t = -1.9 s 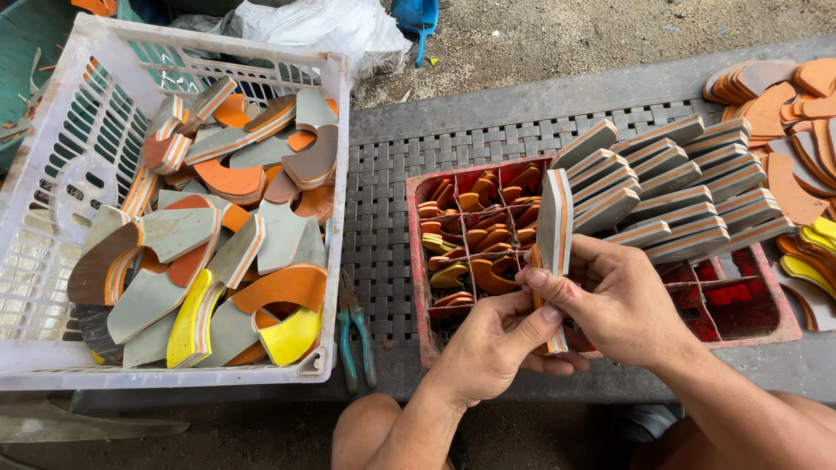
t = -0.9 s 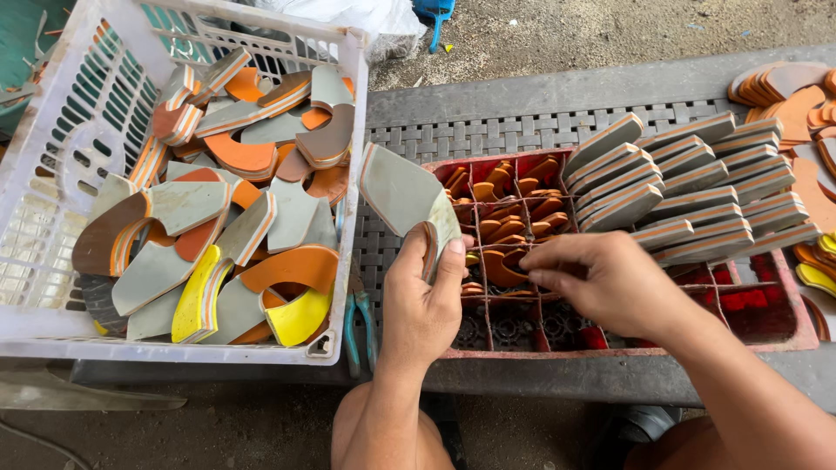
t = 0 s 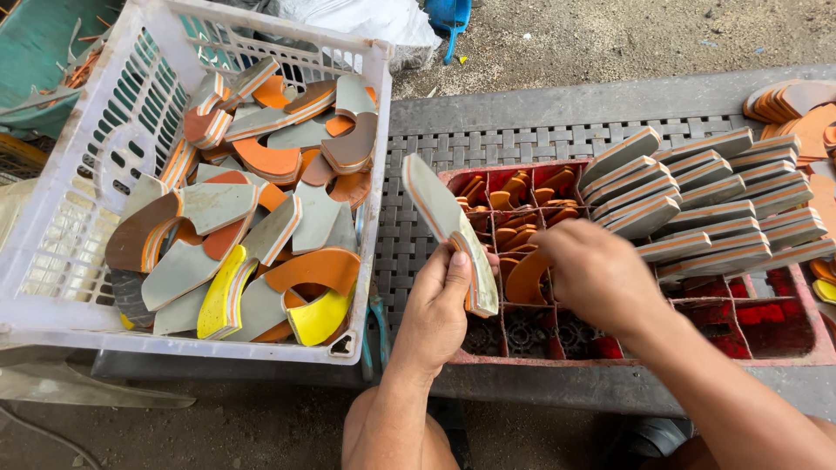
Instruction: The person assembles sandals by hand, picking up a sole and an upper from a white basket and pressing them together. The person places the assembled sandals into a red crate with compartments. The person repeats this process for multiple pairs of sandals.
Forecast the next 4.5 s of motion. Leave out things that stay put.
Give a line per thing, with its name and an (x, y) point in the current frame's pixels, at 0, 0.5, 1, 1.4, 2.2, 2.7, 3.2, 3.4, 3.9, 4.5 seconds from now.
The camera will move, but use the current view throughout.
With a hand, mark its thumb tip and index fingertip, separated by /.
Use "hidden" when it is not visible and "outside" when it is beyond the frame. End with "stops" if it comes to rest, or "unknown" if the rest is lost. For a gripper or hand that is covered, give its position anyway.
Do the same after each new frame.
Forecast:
grey layered foam sole with orange stripe: (451, 232) (504, 259) (549, 248) (555, 254) (562, 254) (558, 255) (539, 253) (535, 251) (544, 257) (559, 263)
curved orange foam piece: (526, 277) (586, 272) (578, 285) (570, 289) (571, 296) (571, 300) (561, 292) (557, 288) (563, 294) (567, 315)
left hand: (460, 250)/(487, 247) (506, 279)/(551, 292) (539, 280)/(550, 273) (550, 283)/(558, 265) (554, 285)/(558, 269) (556, 286)/(559, 267) (555, 295)/(560, 265) (550, 294)/(556, 267) (560, 302)/(562, 266) (567, 305)/(562, 261)
right hand: (558, 257)/(536, 234) (582, 286)/(571, 233) (576, 278)/(566, 246) (568, 279)/(559, 257) (568, 282)/(552, 264) (568, 277)/(559, 258) (589, 381)/(563, 237) (564, 364)/(552, 245) (585, 358)/(553, 253) (563, 285)/(554, 268)

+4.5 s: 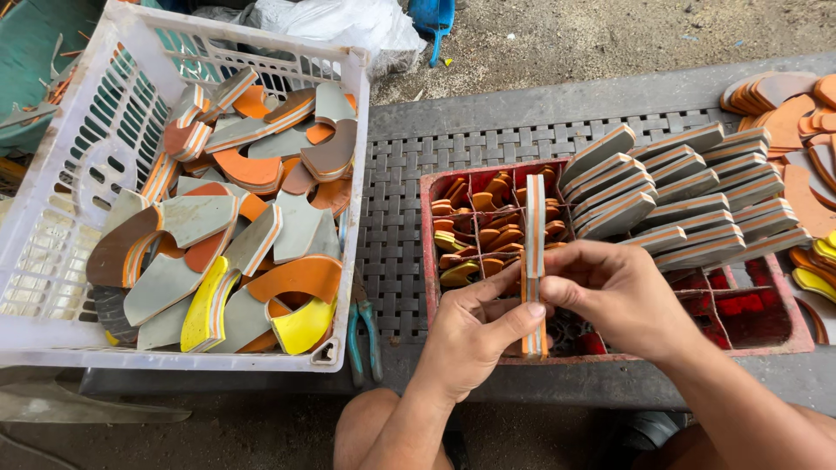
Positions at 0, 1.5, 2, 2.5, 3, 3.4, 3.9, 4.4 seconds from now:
grey layered foam sole with orange stripe: (534, 261) (578, 293) (615, 298) (571, 294) (554, 291) (587, 336) (577, 273) (123, 171)
curved orange foam piece: (543, 313) (602, 368) (617, 356) (581, 356) (545, 357) (576, 387) (541, 339) hidden
left hand: (540, 304)/(538, 259) (600, 342)/(626, 348) (617, 358)/(625, 345) (566, 335)/(570, 318) (474, 274)/(562, 323) (515, 297)/(587, 358) (506, 294)/(538, 317) (214, 228)/(140, 203)
right hand: (539, 283)/(532, 266) (639, 206)/(566, 267) (710, 208)/(592, 273) (538, 318)/(529, 294) (559, 359)/(511, 298) (668, 267)/(562, 309) (664, 220)/(589, 223) (693, 194)/(683, 201)

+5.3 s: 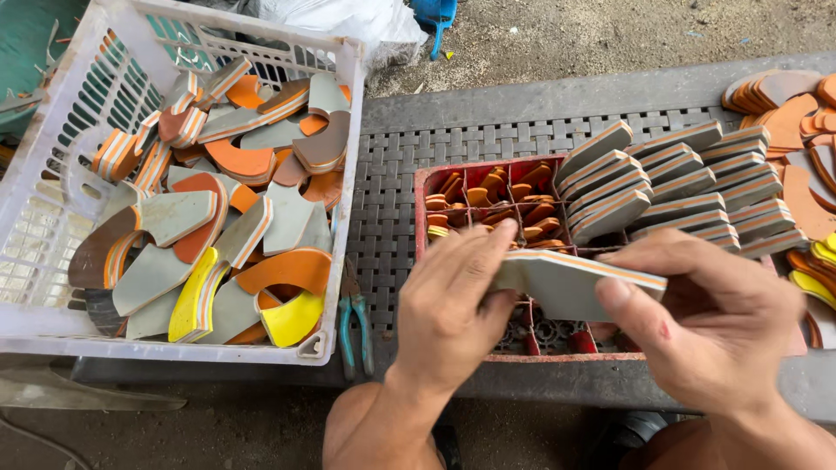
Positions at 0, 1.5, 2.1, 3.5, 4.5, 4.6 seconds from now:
grey layered foam sole with orange stripe: (564, 282) (410, 212) (484, 245) (596, 224) (585, 218) (583, 219)
curved orange foam piece: hidden (447, 277) (497, 298) (549, 267) (547, 253) (546, 254)
left hand: (524, 272)/(506, 218) (405, 237)/(400, 210) (487, 265)/(508, 254) (565, 288)/(534, 227) (556, 283)/(535, 230) (557, 283)/(535, 230)
right hand: (617, 301)/(611, 268) (458, 266)/(448, 248) (516, 245)/(503, 228) (567, 262)/(553, 234) (558, 257)/(555, 236) (557, 258)/(553, 236)

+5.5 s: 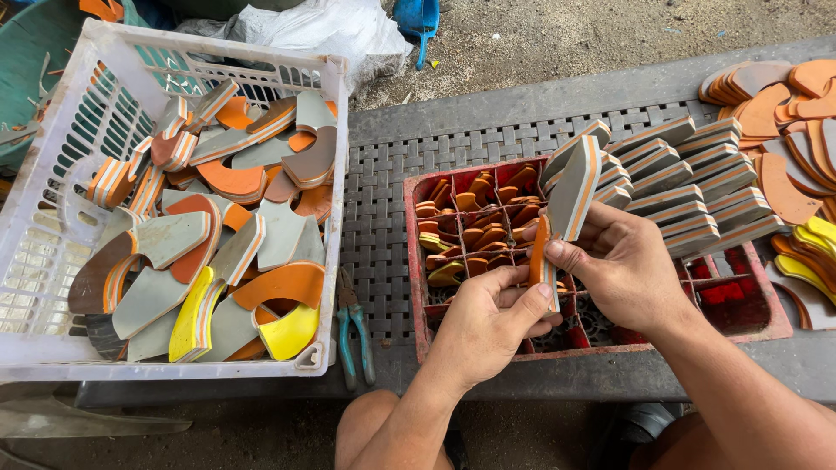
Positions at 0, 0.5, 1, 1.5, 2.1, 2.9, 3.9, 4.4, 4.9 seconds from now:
grey layered foam sole with orange stripe: (567, 213) (587, 228) (607, 232) (607, 234) (620, 229) (606, 238) (582, 249) (593, 292) (559, 252)
curved orange foam piece: (538, 252) (536, 262) (545, 281) (548, 277) (552, 272) (546, 273) (535, 289) (569, 326) (524, 294)
left hand: (543, 283)/(550, 280) (550, 291)/(534, 268) (494, 254)/(543, 273) (569, 299)/(569, 323) (554, 300)/(564, 299) (563, 297)/(559, 296) (495, 253)/(553, 251) (548, 284)/(582, 333) (488, 245)/(542, 286)
right hand: (546, 244)/(543, 214) (550, 249)/(542, 228) (569, 260)/(548, 218) (581, 240)/(554, 230) (578, 263)/(563, 226) (561, 264)/(557, 230) (539, 273)/(535, 245) (638, 207)/(545, 260) (592, 204)/(540, 221)

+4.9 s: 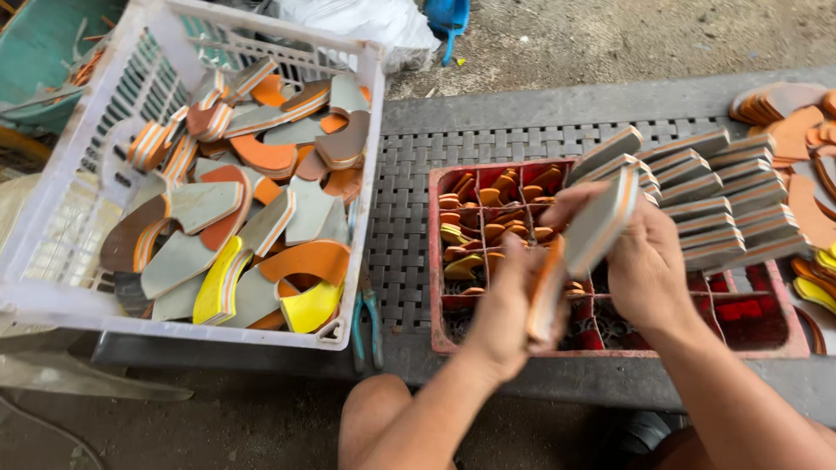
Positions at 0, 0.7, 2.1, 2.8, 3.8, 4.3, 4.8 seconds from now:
grey layered foam sole with orange stripe: (583, 248) (391, 226) (526, 246) (532, 244) (519, 242) (520, 243) (514, 238)
left hand: (511, 239)/(562, 282) (386, 239)/(452, 244) (517, 253)/(556, 249) (525, 251)/(559, 241) (541, 285)/(550, 221) (541, 286)/(553, 227) (529, 271)/(554, 229)
right hand: (620, 201)/(565, 217) (477, 261)/(483, 235) (543, 278)/(537, 240) (544, 271)/(538, 234) (559, 351)/(538, 243) (548, 357)/(537, 246) (564, 370)/(534, 287)

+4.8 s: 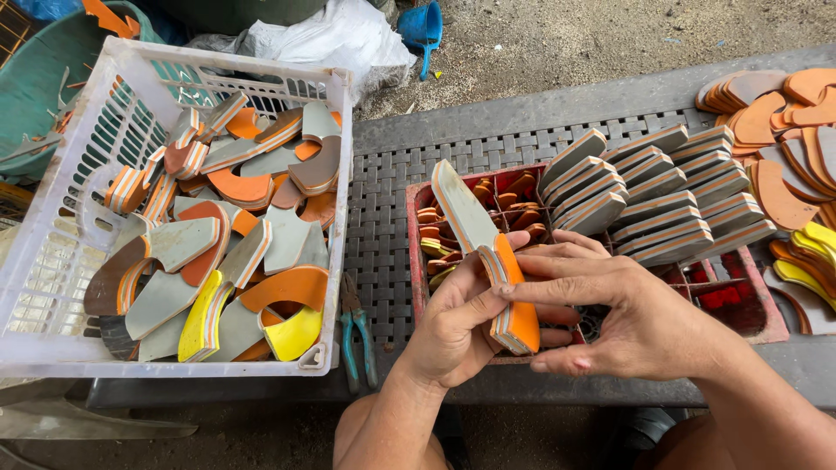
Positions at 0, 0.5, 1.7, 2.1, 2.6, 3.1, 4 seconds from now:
grey layered foam sole with orange stripe: (483, 248) (483, 248) (533, 248) (533, 242) (533, 247) (500, 243) (556, 234)
curved orange foam piece: (517, 298) (512, 290) (552, 329) (545, 317) (545, 310) (518, 291) (550, 282)
left hand: (499, 280)/(524, 236) (503, 284)/(521, 243) (535, 299)/(520, 227) (533, 291)/(552, 268) (536, 297)/(557, 270) (512, 283)/(539, 269) (548, 308)/(545, 292)
right hand: (540, 376)/(505, 296) (535, 358)/(499, 314) (542, 276)/(543, 246) (537, 269)/(543, 241) (539, 260)/(545, 239) (534, 353)/(513, 228) (559, 274)/(550, 234)

